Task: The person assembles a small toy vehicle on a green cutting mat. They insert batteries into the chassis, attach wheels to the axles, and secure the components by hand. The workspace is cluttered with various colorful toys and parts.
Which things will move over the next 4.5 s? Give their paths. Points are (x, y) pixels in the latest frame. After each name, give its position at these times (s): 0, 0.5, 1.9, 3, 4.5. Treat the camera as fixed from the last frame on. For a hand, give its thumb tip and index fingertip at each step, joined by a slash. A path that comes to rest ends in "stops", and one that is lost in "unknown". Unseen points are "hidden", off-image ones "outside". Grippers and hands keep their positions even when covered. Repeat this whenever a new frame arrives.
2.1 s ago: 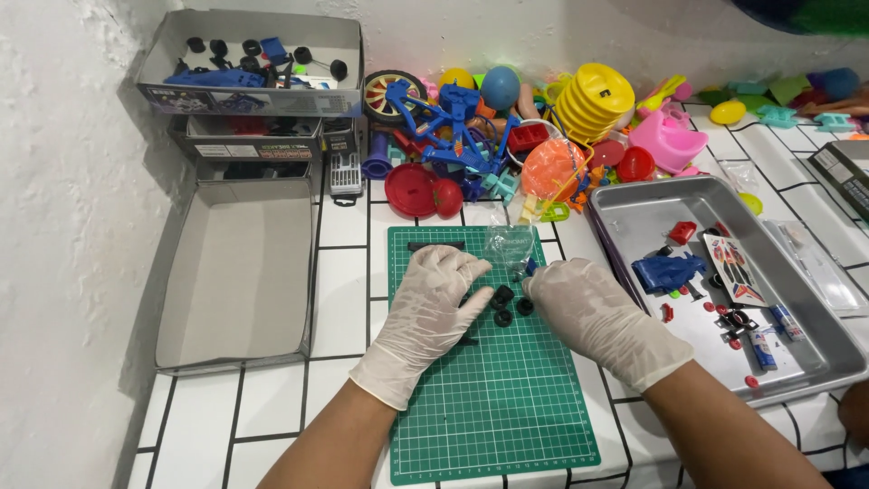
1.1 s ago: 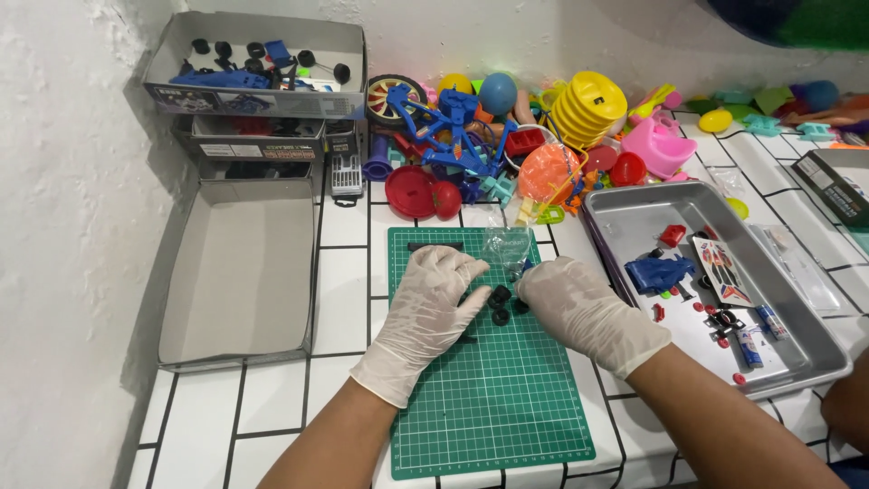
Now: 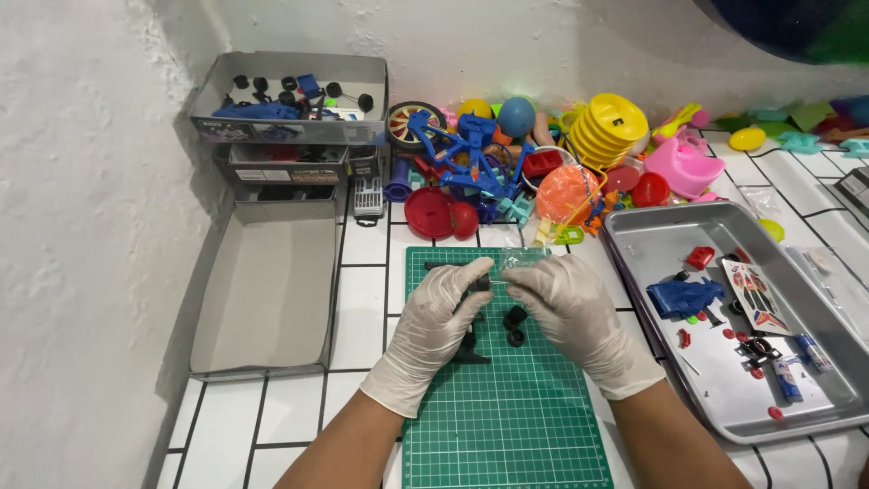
small black wheel: (481, 283) (484, 295) (474, 294) (464, 285) (454, 279)
thin metal axle: (497, 281) (497, 296) (499, 285) (491, 263) hidden
left hand: (490, 295)/(490, 258) (493, 305)/(497, 279) (491, 302)/(491, 274) (487, 292)/(473, 265) (466, 284)/(466, 261)
right hand: (503, 287)/(501, 275) (505, 300)/(504, 300) (525, 278)/(521, 273) (503, 289)/(515, 263) (698, 314)/(701, 291)

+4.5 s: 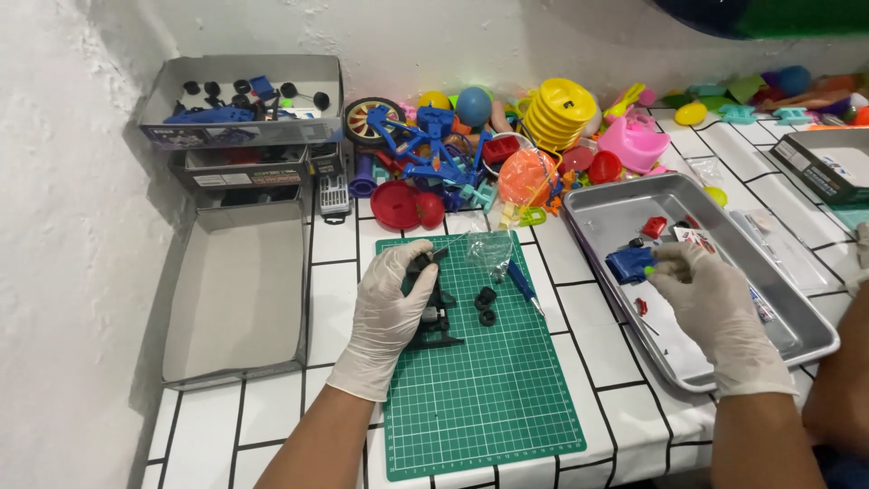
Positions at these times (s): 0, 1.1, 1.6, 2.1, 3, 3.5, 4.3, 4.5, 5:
black toy car chassis: (432, 304) (432, 304) (427, 299) (416, 297) (416, 253) (431, 303) (402, 294) stops
small black wheel: (420, 264) (434, 265) (498, 231) (500, 234) hidden hidden (483, 282) stops
thin metal axle: hidden hidden hidden hidden hidden (466, 245) (457, 269) stops
small lime green gear: (649, 272) (477, 336) stops
left hand: (432, 267)/(429, 245) (448, 278)/(440, 247) (429, 283)/(422, 233) (407, 274)/(391, 239) (393, 240)/(371, 224) (367, 235)/(434, 266) (408, 261)/(412, 249) (408, 263)/(414, 251) (419, 268)/(422, 255)
right hand: (651, 276)/(654, 255) (436, 273)/(439, 249) (498, 235)/(496, 218) (503, 237)/(498, 223) (463, 259)/(457, 248) (482, 266)/(472, 261) (485, 284)/(472, 274) stops

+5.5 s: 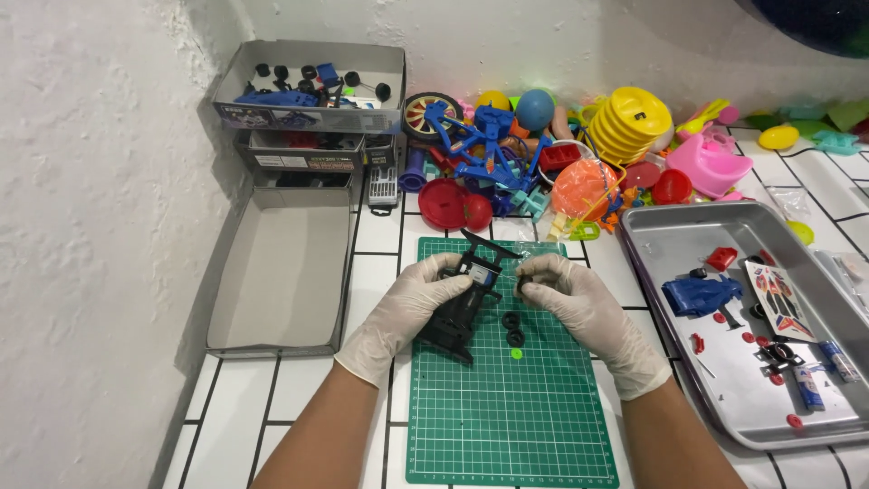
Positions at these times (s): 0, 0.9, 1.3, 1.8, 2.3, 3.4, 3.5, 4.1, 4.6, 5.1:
black toy car chassis: (463, 300) (461, 303) (461, 303) (453, 300) (445, 315) (451, 340) stops
small black wheel: (524, 285) (515, 285) (511, 288) (496, 289) (487, 314) (513, 328) (512, 328) (511, 326) (511, 329) hidden
small lime green gear: (516, 353) (516, 353) (516, 353) (516, 353) hidden (494, 301) (492, 303) (497, 301) (500, 312) (502, 317)
left hand: (484, 286)/(482, 268) (481, 286)/(488, 260) (478, 291)/(490, 258) (466, 289)/(480, 252) (463, 304)/(479, 272) (477, 329)/(498, 296) stops
right hand: (522, 287)/(516, 267) (513, 289)/(506, 265) (510, 287)/(503, 266) (523, 331)/(517, 316) (516, 359)/(510, 354) (490, 307)/(493, 300) (490, 309)/(490, 303) (499, 306)/(499, 301) (500, 319)/(491, 302) (501, 326)/(491, 308)

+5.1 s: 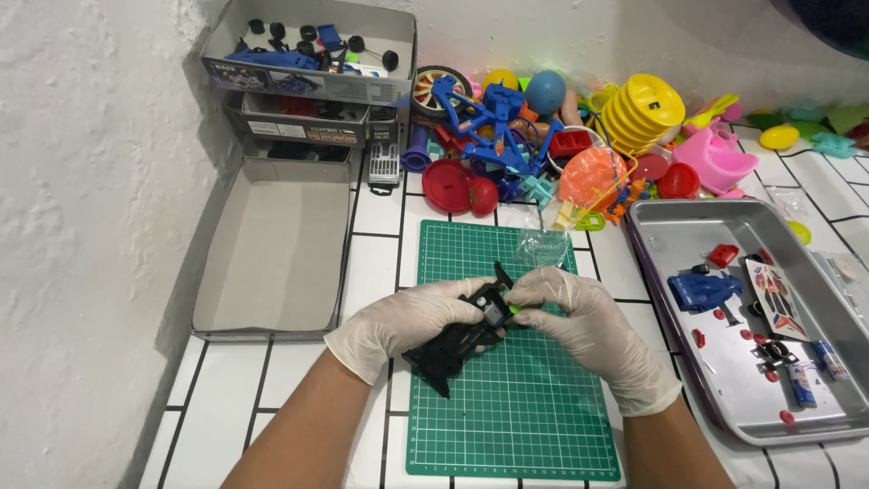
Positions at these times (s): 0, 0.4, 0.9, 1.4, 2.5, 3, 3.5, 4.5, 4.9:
black toy car chassis: (459, 334) (461, 335) (461, 336) (461, 338) (478, 350) stops
left hand: (488, 325)/(511, 286) (489, 325)/(512, 287) (488, 325)/(509, 286) (494, 314)/(505, 284) (510, 303)/(512, 309) (517, 301)/(520, 315) stops
right hand: (513, 318)/(504, 299) (513, 321)/(507, 302) (504, 323)/(509, 301) (518, 329)/(513, 293) (534, 300)/(527, 310) (525, 303)/(524, 316) (527, 302)/(517, 309) (528, 303)/(522, 314) (527, 298)/(522, 314)

